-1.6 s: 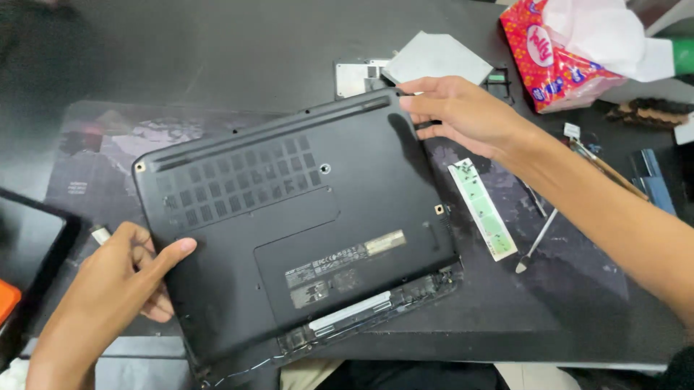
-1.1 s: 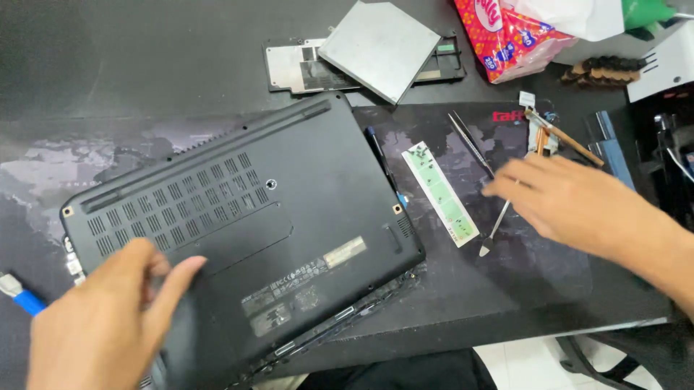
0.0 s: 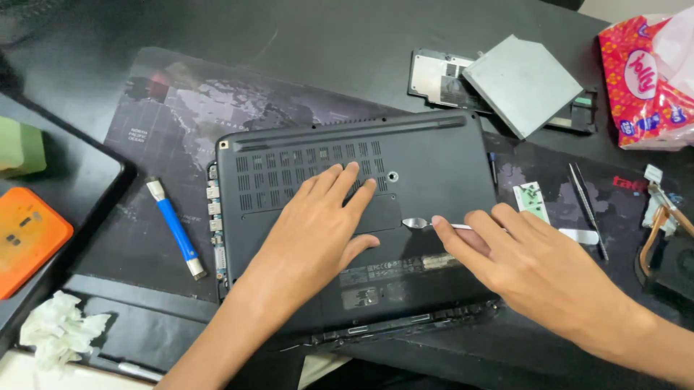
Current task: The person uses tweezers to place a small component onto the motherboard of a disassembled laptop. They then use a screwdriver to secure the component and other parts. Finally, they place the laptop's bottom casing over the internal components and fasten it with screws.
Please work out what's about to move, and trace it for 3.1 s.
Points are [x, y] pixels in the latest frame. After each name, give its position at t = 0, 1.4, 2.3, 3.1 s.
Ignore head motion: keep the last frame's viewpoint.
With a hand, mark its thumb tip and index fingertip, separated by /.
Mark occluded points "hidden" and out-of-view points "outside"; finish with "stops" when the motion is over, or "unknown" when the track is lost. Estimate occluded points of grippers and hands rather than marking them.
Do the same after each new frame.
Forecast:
metal double-ended spudger: [493, 230] [513, 195] [481, 140] [481, 140]
left hand: [373, 241]/[368, 181] [380, 235]/[370, 196] [370, 234]/[360, 191] [334, 244]/[298, 203]
right hand: [494, 256]/[443, 216] [485, 190]/[482, 170] [393, 239]/[387, 188] [373, 243]/[372, 192]

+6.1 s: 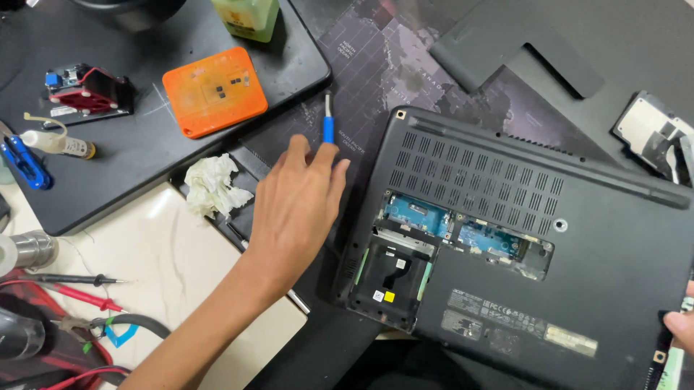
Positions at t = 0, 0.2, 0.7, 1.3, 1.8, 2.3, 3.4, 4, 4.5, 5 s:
black laptop bottom casing: [520, 255] [516, 256] [511, 255] [528, 261] [506, 244] [506, 248] [545, 265] outside [606, 336] [567, 338]
black Acer laptop body: hidden hidden hidden hidden [496, 254] [479, 252] [528, 265] [678, 215] [568, 255] [525, 240]
blue-handled pry tool: [329, 135] [325, 151] stops
left hand: [346, 168]/[336, 156] [366, 194]/[350, 177] [378, 214]/[366, 174] [377, 220]/[366, 184] [380, 218]/[367, 183] [387, 208]/[399, 158] [455, 136]/[469, 114] [451, 145]/[460, 85] [629, 358]/[609, 309] [600, 367]/[548, 308]
right hand: [662, 312]/[653, 294] [659, 314]/[671, 296] [655, 315]/[663, 299] unknown

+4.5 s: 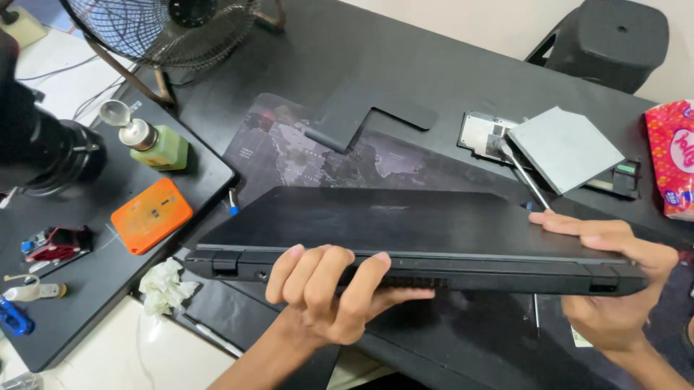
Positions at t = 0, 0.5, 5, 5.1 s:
black laptop bottom casing: [423, 283] [389, 292] [387, 263] [421, 240]
black Acer laptop body: [418, 238] [393, 235] [382, 233] [417, 212]
left hand: [422, 289]/[376, 257] [424, 306]/[367, 274] [253, 279]/[244, 236] [261, 287]/[246, 220]
right hand: [551, 260]/[601, 235] [497, 306]/[534, 264] unknown

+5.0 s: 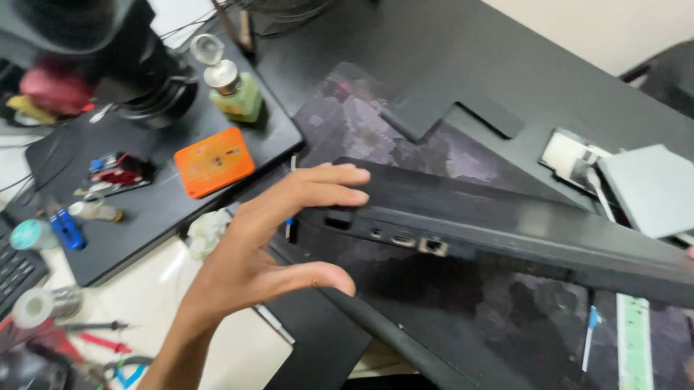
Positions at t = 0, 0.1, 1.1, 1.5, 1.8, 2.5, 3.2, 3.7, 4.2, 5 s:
black laptop bottom casing: [510, 265] [503, 254] [456, 139] [448, 252] [456, 241] [478, 247] [482, 241] [499, 252] [493, 244] [493, 261]
black Acer laptop body: [510, 233] [505, 223] [451, 149] [448, 252] [453, 248] [475, 255] [479, 248] [499, 260] [493, 253] [492, 268]
left hand: [351, 250]/[353, 205] [352, 261]/[354, 189] [382, 153]/[375, 116] [339, 199]/[351, 211] [346, 194]/[347, 214] [594, 347]/[603, 309] [608, 343]/[609, 301] [422, 292]/[431, 265] [325, 263]/[313, 250] [406, 320]/[402, 305]

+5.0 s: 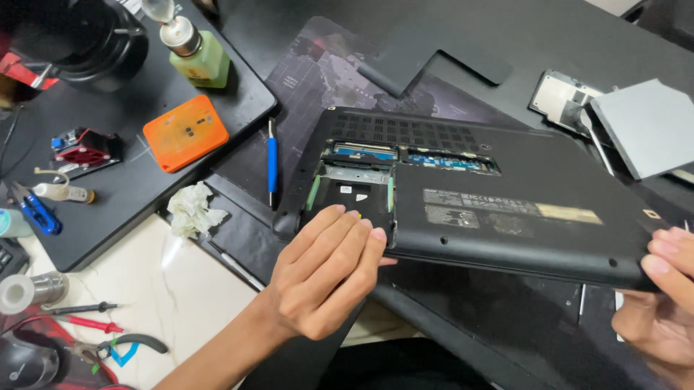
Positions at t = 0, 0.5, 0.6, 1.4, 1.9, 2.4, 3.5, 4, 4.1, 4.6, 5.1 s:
black laptop bottom casing: [472, 193] [433, 184] [434, 185] [444, 177] [442, 176] [442, 176] [442, 176] [437, 189] [425, 186] [427, 184] [433, 186]
black Acer laptop body: [472, 200] [433, 184] [434, 185] [444, 177] [442, 176] [442, 176] [442, 176] [437, 189] [425, 186] [426, 184] [432, 186]
black and blue precision screwdriver: [582, 298] [582, 298] [582, 298] [609, 229] outside outside outside outside outside [642, 342] [647, 357]
left hand: [382, 249]/[376, 233] [369, 262]/[372, 249] [369, 262]/[373, 247] [584, 279]/[594, 249] [626, 263]/[669, 256] [684, 213]/[677, 221] outside/[693, 216] [578, 270]/[601, 245] [544, 280]/[576, 253] [524, 281]/[564, 254] [521, 286]/[561, 258]
right hand: [640, 272]/[660, 257] [536, 284]/[546, 272] [531, 287]/[539, 273] [640, 234]/[662, 200] outside outside outside outside outside [684, 365]/outside outside

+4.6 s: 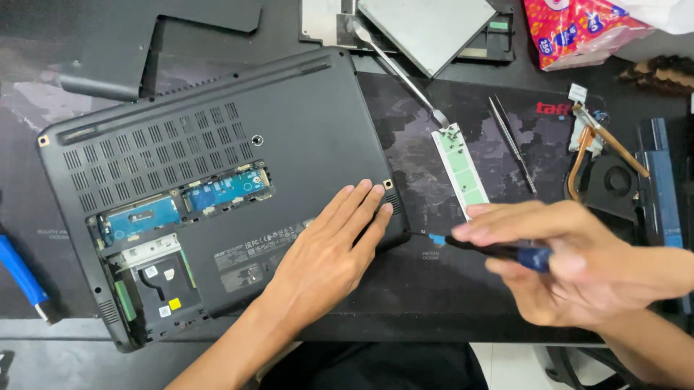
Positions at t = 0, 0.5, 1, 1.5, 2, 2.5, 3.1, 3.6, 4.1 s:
black laptop bottom casing: [228, 198] [231, 199] [232, 199] [239, 203] [256, 184] stops
black Acer laptop body: [228, 198] [231, 199] [232, 199] [238, 203] [252, 183] stops
black and blue precision screwdriver: [477, 247] [487, 257] [479, 265] [483, 259] [593, 141] [582, 158] [599, 121] [470, 45] [467, 47]
left hand: [369, 243]/[385, 203] [370, 247]/[386, 207] [373, 239]/[384, 207] [384, 237]/[387, 213] [414, 158]/[436, 141] [429, 151]/[437, 145] [374, 123]/[375, 110] [324, 93]/[322, 92] [326, 93]/[328, 84]
right hand: [484, 269]/[496, 241] [504, 272]/[533, 246] [494, 284]/[543, 276] [483, 269]/[542, 266] [631, 148]/[692, 121] [623, 148]/[691, 121] [650, 111]/[632, 109] [513, 38]/[603, 3] [512, 30]/outside

